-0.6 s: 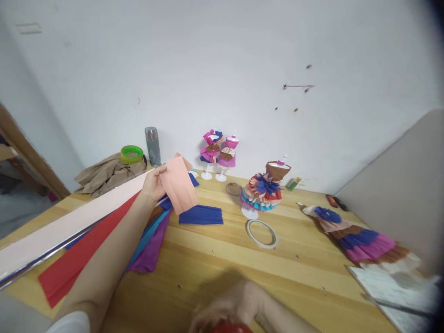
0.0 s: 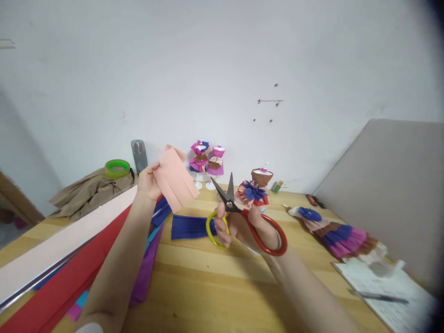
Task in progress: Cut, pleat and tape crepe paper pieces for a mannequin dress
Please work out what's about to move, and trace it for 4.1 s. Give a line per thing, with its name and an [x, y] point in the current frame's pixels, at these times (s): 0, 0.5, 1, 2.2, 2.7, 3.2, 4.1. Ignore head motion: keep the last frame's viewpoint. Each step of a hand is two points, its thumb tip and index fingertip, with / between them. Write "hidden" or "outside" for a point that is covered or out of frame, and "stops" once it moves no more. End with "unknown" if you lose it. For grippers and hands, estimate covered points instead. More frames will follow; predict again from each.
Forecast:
scissors with red and yellow handles: [232, 207] [221, 217] stops
short peach crepe paper piece: [175, 180] [180, 185] [179, 184] [178, 183] [182, 186] [188, 188] [189, 189]
long peach crepe paper strip: [180, 154] [186, 161] [184, 159] hidden hidden [192, 160] [193, 160]
left hand: [160, 164]/[164, 158] [166, 168]/[167, 164] [164, 167]/[166, 162] [164, 169]/[166, 164] [168, 169]/[171, 164] [174, 170]/[173, 167] [174, 170]/[175, 168]
right hand: [255, 212]/[221, 224] [235, 215]/[213, 226] [229, 214]/[208, 225] [227, 215]/[208, 227] [228, 214]/[207, 227] [230, 215]/[209, 224] [223, 218]/[214, 232]

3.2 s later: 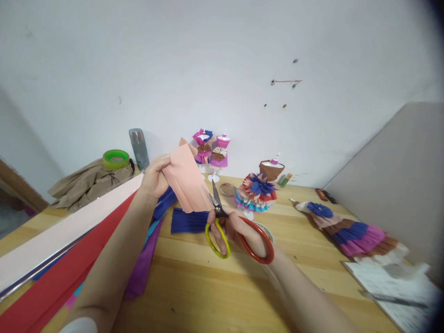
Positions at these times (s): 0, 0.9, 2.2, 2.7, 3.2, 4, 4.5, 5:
short peach crepe paper piece: [187, 180] [187, 181] [188, 186] [190, 192] [190, 190] [194, 198] stops
long peach crepe paper strip: [191, 149] [192, 150] [197, 150] [204, 150] [203, 153] [210, 157] stops
left hand: [171, 160]/[169, 158] [171, 161]/[171, 159] [175, 167]/[177, 166] [183, 170]/[185, 171] [181, 169]/[183, 168] [186, 175]/[183, 176] [185, 174]/[183, 176] [190, 176]/[184, 180]
right hand: [233, 212]/[209, 221] [224, 216]/[214, 230] [228, 216]/[212, 232] [227, 216]/[212, 231] [222, 221]/[215, 230] [229, 219]/[216, 231] [227, 215]/[218, 231] [233, 221]/[215, 229]

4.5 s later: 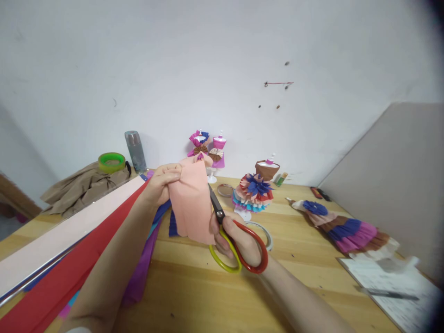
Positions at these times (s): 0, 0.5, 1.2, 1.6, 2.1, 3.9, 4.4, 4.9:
scissors with red and yellow handles: [220, 216] [220, 217] [222, 213] [222, 212] [225, 211] [212, 275] [207, 269] [203, 265]
short peach crepe paper piece: [191, 202] [192, 202] [194, 204] [195, 204] [196, 202] [91, 169] [135, 177] [164, 183]
long peach crepe paper strip: [205, 159] [209, 160] [208, 161] [210, 164] [212, 161] [115, 166] [110, 194] [105, 227]
left hand: [182, 176]/[179, 178] [187, 178]/[180, 182] [188, 180]/[179, 184] [191, 184]/[185, 189] [191, 184]/[185, 188] [86, 166]/[91, 172] unknown
right hand: [224, 216]/[215, 233] [229, 222]/[213, 231] [228, 214]/[215, 228] [230, 218]/[213, 225] [226, 212]/[217, 225] [207, 298]/[223, 291] unknown

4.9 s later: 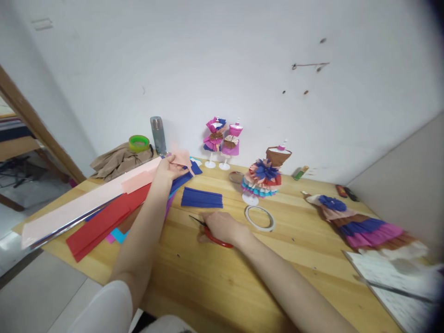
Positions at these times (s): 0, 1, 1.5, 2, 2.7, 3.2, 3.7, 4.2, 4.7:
scissors with red and yellow handles: [207, 228] [219, 232] [242, 240] [268, 249] stops
short peach crepe paper piece: [180, 162] [191, 156] [180, 152] [185, 159] [186, 158] [187, 155] [201, 165] [221, 180] [215, 222]
left hand: [174, 156]/[180, 152] [174, 139]/[180, 127] [166, 134]/[166, 132] [172, 136]/[175, 140] [173, 136]/[177, 139] [172, 137]/[176, 134] [193, 139]/[194, 138] [198, 165]/[205, 168] [204, 217]/[203, 215]
right hand: [200, 242]/[205, 225] [214, 243]/[216, 231] unknown

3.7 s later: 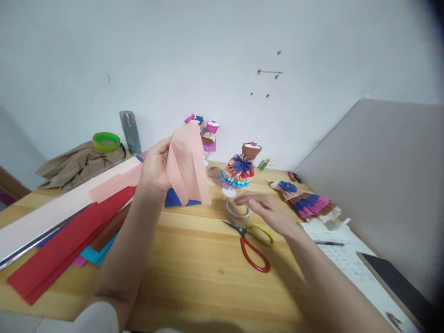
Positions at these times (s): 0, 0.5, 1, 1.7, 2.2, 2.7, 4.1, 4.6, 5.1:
short peach crepe paper piece: [187, 165] [206, 178] [202, 220] [200, 236] stops
left hand: [177, 138]/[179, 136] [183, 164]/[189, 167] [191, 217]/[189, 215] [188, 244]/[191, 244] [188, 246]/[182, 252] [188, 246]/[179, 252] [183, 239]/[183, 244] stops
right hand: [245, 202]/[237, 206] [221, 193]/[221, 195] [221, 223]/[220, 222] [214, 241]/[212, 242] [214, 248]/[216, 252] [220, 250]/[224, 256] [226, 249]/[223, 253] [222, 248]/[219, 251] [226, 248]/[222, 251]

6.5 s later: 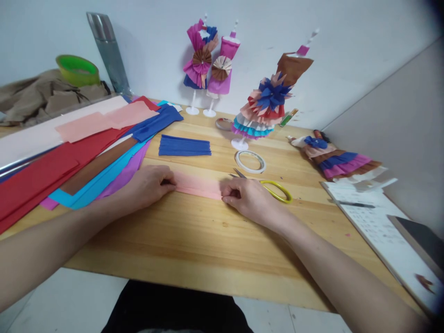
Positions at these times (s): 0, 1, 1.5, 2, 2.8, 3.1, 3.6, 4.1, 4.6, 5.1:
left hand: [174, 184]/[172, 188] [176, 186]/[173, 194] [178, 193]/[178, 194] [181, 196]/[179, 201] [180, 193]/[177, 201] [184, 191]/[179, 197] [178, 187]/[171, 195] [177, 190]/[174, 193] [174, 187]/[175, 192] [175, 187]/[175, 192]
right hand: [229, 197]/[230, 202] [219, 200]/[209, 197] [218, 198]/[211, 200] [218, 200]/[207, 200] [212, 199]/[206, 202] [213, 198]/[208, 203] [214, 198]/[212, 201] [221, 200]/[224, 205] [231, 200]/[227, 203] [230, 200]/[232, 204]

